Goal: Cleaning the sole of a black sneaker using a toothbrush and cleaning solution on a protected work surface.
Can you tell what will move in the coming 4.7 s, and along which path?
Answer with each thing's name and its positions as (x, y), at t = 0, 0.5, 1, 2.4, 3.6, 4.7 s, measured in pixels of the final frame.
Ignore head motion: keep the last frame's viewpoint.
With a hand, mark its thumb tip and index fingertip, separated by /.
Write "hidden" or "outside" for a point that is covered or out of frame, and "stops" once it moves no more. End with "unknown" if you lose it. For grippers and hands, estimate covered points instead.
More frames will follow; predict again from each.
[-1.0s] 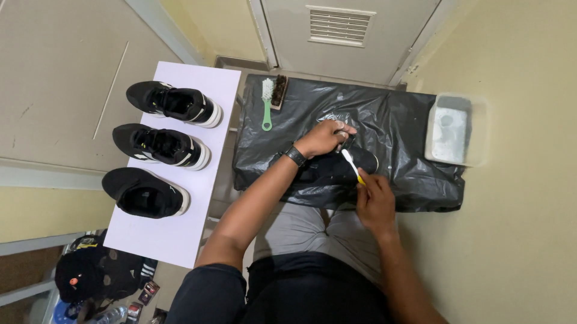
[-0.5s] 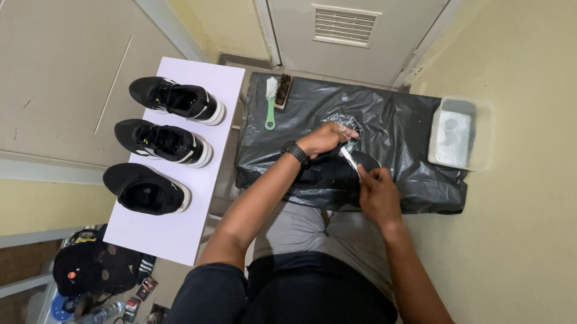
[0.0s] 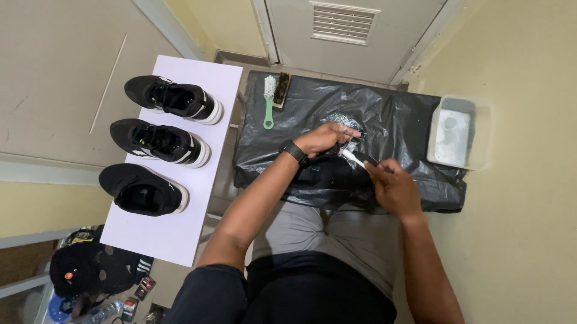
white and yellow toothbrush: (360, 163) (353, 170) (368, 168) (373, 159) (393, 146) (372, 160)
left hand: (346, 138)/(358, 134) (347, 142)/(362, 137) (348, 141)/(361, 137) (357, 157)/(374, 125) (355, 159)/(380, 124) (357, 160)/(379, 128)
right hand: (373, 177)/(365, 168) (369, 176)/(360, 171) (383, 174)/(376, 169) (380, 168)/(377, 163) (401, 156)/(398, 150) (379, 167)/(375, 163)

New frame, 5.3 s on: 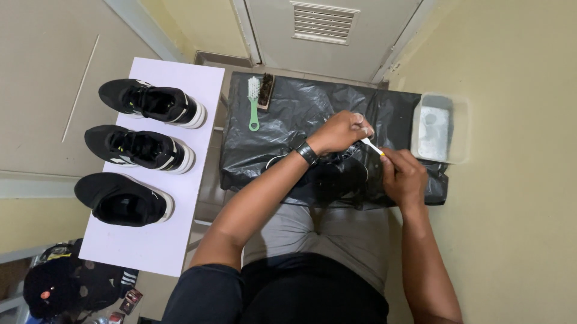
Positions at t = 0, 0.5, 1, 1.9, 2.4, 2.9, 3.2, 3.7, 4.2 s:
white and yellow toothbrush: (376, 149) (351, 163) (364, 148) (357, 167) (357, 156) (360, 154) (361, 146) (352, 169) (362, 145)
left hand: (369, 132)/(371, 132) (371, 120)/(376, 125) (361, 122)/(366, 116) (332, 154)/(351, 131) (334, 152)/(351, 137) (335, 153)/(355, 137) (334, 155)/(355, 133) stops
right hand: (383, 157)/(380, 151) (361, 168)/(359, 165) (372, 155)/(369, 149) (366, 174)/(372, 170) (366, 158)/(367, 156) (366, 157)/(368, 155) (370, 150)/(369, 150) (360, 170)/(361, 169) (369, 148)/(368, 147)

